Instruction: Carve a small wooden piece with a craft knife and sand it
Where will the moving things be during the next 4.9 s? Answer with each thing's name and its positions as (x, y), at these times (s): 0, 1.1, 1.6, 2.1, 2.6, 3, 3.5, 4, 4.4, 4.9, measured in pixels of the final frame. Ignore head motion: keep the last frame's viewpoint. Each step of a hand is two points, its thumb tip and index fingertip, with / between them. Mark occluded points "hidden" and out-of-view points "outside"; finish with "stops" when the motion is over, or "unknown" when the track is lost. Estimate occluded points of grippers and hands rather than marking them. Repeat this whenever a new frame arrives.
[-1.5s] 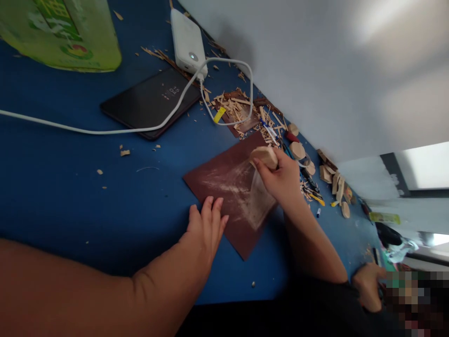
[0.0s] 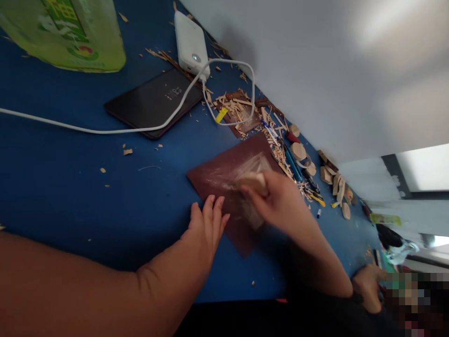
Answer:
round wooden piece: (252, 182) (252, 183) (248, 199) (261, 175) (251, 198) (255, 194) (282, 167) (259, 161) (253, 163) (245, 172)
right hand: (252, 176)/(259, 179) (253, 182)/(259, 186) (252, 187)/(258, 192) (253, 189)/(261, 195) (253, 192)/(263, 199) (254, 190)/(263, 199) (271, 169)/(272, 168) (253, 166)/(259, 171) (247, 166)/(254, 171) (243, 167)/(250, 168)

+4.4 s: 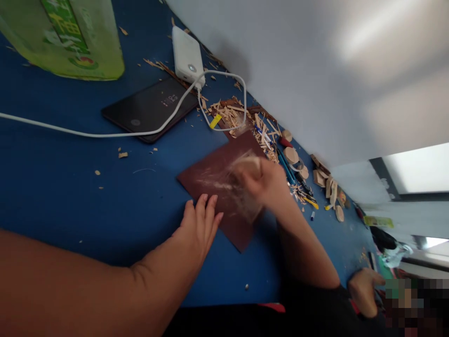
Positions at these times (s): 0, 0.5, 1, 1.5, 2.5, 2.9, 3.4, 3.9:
round wooden piece: (247, 168) (240, 176) (256, 157) (235, 179) (253, 176) (251, 179) (261, 166) (246, 195)
right hand: (241, 171)/(249, 175) (238, 171)/(244, 173) (239, 168)/(246, 171) (235, 171)/(241, 170) (246, 178)/(252, 181) (229, 191)/(237, 187) (229, 183)/(237, 178) (233, 177)/(239, 171)

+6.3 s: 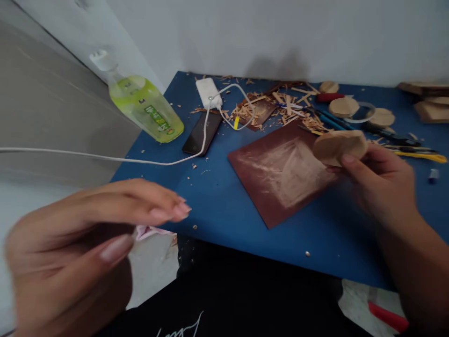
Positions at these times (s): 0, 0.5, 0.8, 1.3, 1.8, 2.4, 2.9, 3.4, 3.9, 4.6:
round wooden piece: (340, 147) (335, 150) (332, 151) (328, 154) (303, 164) (294, 170) stops

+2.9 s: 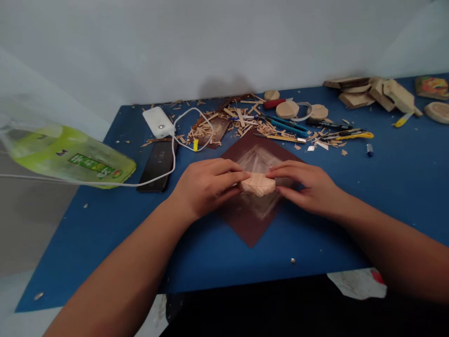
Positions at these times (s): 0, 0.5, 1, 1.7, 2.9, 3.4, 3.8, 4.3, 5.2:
round wooden piece: (257, 184) (258, 185) (258, 186) (259, 183) (263, 183) (262, 183) (263, 184) (263, 183) (265, 169)
left hand: (242, 188)/(250, 178) (235, 182)/(256, 177) (235, 182)/(256, 177) (250, 200)/(246, 187) (254, 206)/(264, 156) (253, 206)/(264, 156) (253, 205)/(263, 156) (251, 202)/(264, 158) (247, 190)/(265, 165)
right hand: (276, 189)/(265, 179) (278, 191)/(268, 169) (280, 192)/(269, 172) (276, 189)/(269, 190) (281, 186)/(273, 188) (281, 188)/(273, 188) (281, 190)/(274, 189) (281, 188)/(266, 178) (294, 193)/(271, 174)

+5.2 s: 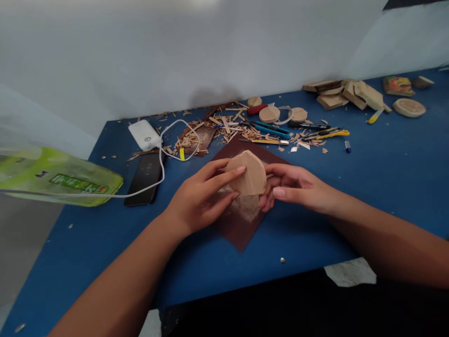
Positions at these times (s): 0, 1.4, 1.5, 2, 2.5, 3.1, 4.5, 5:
round wooden piece: (246, 174) (211, 163) (211, 164) (209, 169) (195, 171) (186, 167) (187, 324) (200, 270)
thin yellow craft knife: (269, 141) (269, 141) (269, 141) (269, 141) (269, 141) (270, 137) (296, 147) (296, 147)
left hand: (232, 196)/(245, 170) (213, 167)/(206, 154) (206, 160)/(207, 153) (211, 166)/(214, 157) (193, 156)/(206, 167) (201, 162)/(197, 155) outside/(201, 235) (207, 274)/(198, 239)
right hand: (272, 195)/(253, 179) (274, 158)/(271, 144) (276, 156)/(270, 147) (277, 156)/(271, 151) (276, 159)/(271, 155) (274, 155)/(272, 142) (257, 241)/(231, 221) (257, 238)/(237, 212)

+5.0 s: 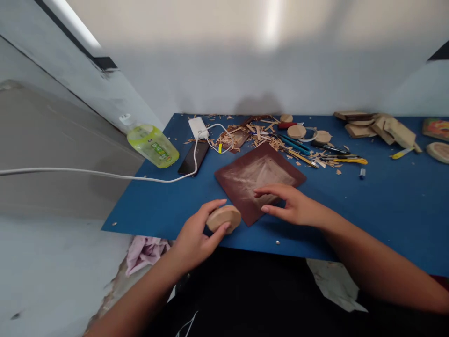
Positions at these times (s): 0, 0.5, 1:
round wooden piece: (224, 219) (286, 168) (289, 167)
left hand: (227, 224)/(226, 201) (221, 175)/(215, 166) (234, 186)/(235, 183)
right hand: (264, 212)/(254, 193) (291, 169)/(289, 169) (292, 166)/(294, 167)

